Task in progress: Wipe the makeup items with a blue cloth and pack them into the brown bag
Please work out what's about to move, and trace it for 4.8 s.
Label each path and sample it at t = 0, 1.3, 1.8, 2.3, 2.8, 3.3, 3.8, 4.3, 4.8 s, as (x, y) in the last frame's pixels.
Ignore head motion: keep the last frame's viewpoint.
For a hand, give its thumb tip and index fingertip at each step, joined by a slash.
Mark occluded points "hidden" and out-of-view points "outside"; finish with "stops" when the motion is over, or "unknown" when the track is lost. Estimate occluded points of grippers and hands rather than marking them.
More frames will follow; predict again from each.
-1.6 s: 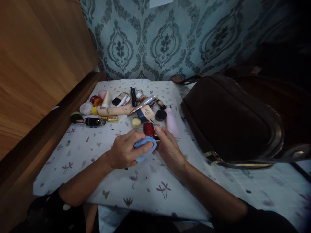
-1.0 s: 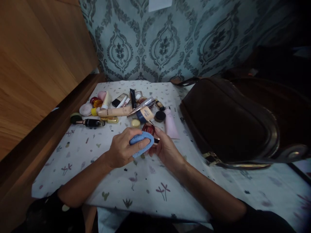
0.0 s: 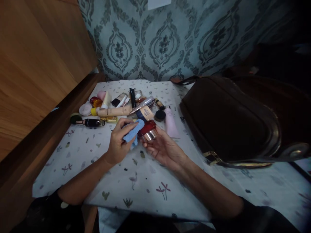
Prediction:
blue cloth: (134, 133) (141, 140) (135, 142) (134, 134) (133, 135) (137, 149) (135, 132) (145, 142) (141, 141)
red jar with rose-gold lid: (149, 131) (161, 127) (153, 143) (150, 133) (148, 130) (150, 140) (152, 136) (154, 138) (162, 139)
left hand: (135, 131)/(141, 124) (139, 142)/(148, 133) (139, 138)/(149, 132) (135, 137)/(144, 130) (139, 132)/(144, 124) (145, 136)/(150, 132) (144, 133)/(143, 133) (144, 146)/(152, 145) (147, 131)/(148, 130)
right hand: (152, 124)/(143, 130) (163, 125)/(153, 134) (160, 133)/(150, 137) (154, 128)/(146, 126) (144, 138)/(152, 123) (137, 152)/(148, 121) (143, 141)/(148, 122) (142, 143)/(146, 130) (150, 149)/(156, 126)

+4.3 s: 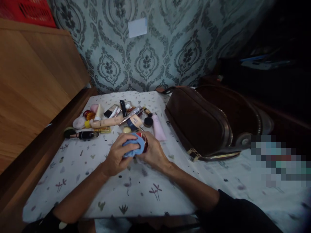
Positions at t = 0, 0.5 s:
left hand: (134, 150)/(140, 149) (135, 136)/(136, 136)
right hand: (133, 149)/(136, 137) (138, 152)/(142, 132)

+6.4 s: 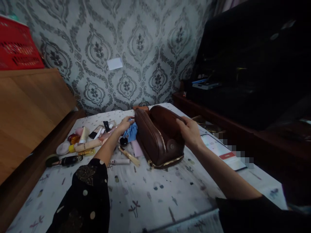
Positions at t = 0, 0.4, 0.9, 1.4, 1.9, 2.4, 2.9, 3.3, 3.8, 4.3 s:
blue cloth: (130, 132) (127, 140) (129, 141) (132, 143) (135, 146) (183, 189) (159, 177) (177, 182) (131, 169) (117, 155)
brown leather makeup bag: (160, 136) (159, 135) (153, 137) (150, 135) (160, 135) stops
left hand: (135, 120)/(136, 117) (131, 132)/(131, 131) (141, 111)/(140, 108) (133, 114)/(133, 112) (137, 139)/(135, 140) (183, 193)/(189, 194) (187, 181)/(190, 176) (175, 188)/(185, 178) (129, 174)/(132, 167) (117, 157)/(119, 150)
right hand: (175, 118)/(172, 121) (173, 121)/(170, 120) (177, 133)/(175, 126) (178, 135)/(176, 128) (183, 137)/(179, 128) (233, 162)/(238, 149) (231, 167)/(239, 149) (230, 168)/(240, 153) (146, 179)/(135, 173) (129, 152)/(123, 147)

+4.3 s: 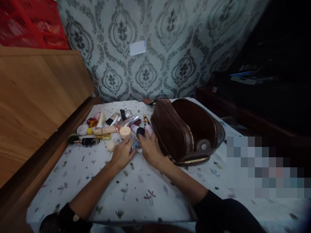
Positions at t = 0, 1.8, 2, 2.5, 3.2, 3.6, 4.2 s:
blue cloth: (135, 145) hidden hidden (128, 121) (117, 130) hidden hidden
pale pink tube: (149, 131) (139, 140) (140, 143) (139, 141) (141, 137) (139, 137) (136, 135)
left hand: (134, 147)/(137, 140) (129, 118)/(130, 117) (126, 114)/(129, 112) (133, 126)/(131, 124) (115, 123)/(119, 121) (98, 114)/(92, 114) (101, 117)/(96, 114)
right hand: (147, 144)/(140, 138) (140, 144)/(138, 138) (142, 143)/(138, 137) (139, 148)/(135, 138) (146, 141)/(140, 137) (144, 142)/(139, 141) (138, 149)/(133, 147)

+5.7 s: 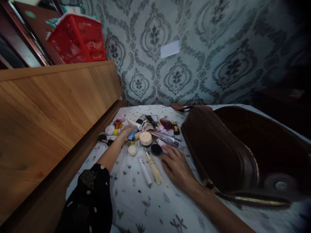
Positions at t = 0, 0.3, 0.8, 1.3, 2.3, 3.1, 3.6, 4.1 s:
blue cloth: hidden (131, 137) hidden hidden hidden (121, 141) (122, 138) (126, 146)
round pink jar: (121, 118) (121, 118) (121, 118) (123, 122) (129, 130) (128, 131) (130, 133) (131, 151)
slim white tube: (145, 171) (145, 171) (145, 171) (145, 171) (145, 171) (145, 161) (148, 159) (145, 163)
pale gold tube: (154, 168) (154, 168) (154, 168) (154, 168) (154, 168) (147, 156) (149, 154) (158, 163)
right hand: (163, 160)/(157, 157) (164, 160)/(158, 158) (164, 160)/(158, 159) (164, 160)/(159, 160) (164, 160)/(159, 160) (149, 176)/(144, 173) (155, 168)/(150, 167) (156, 169)/(150, 167)

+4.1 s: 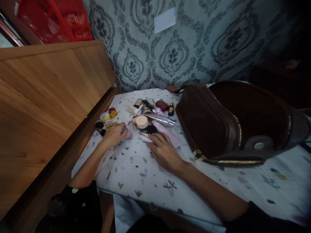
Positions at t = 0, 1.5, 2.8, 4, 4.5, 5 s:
blue cloth: (123, 130) (146, 156) (141, 155) (136, 162) (139, 157) (138, 165)
round pink jar: (128, 134) (152, 161) (150, 159) (141, 147) (145, 146) (145, 146)
left hand: (126, 130)/(126, 129) (147, 167)/(147, 160) (140, 170)/(145, 156) (141, 155)/(140, 139) (145, 158)/(141, 142) (142, 153)/(143, 141)
right hand: (152, 147)/(147, 146) (142, 167)/(142, 155) (141, 165)/(145, 156) (142, 156)/(143, 140) (144, 149)/(149, 143) (142, 156)/(144, 138)

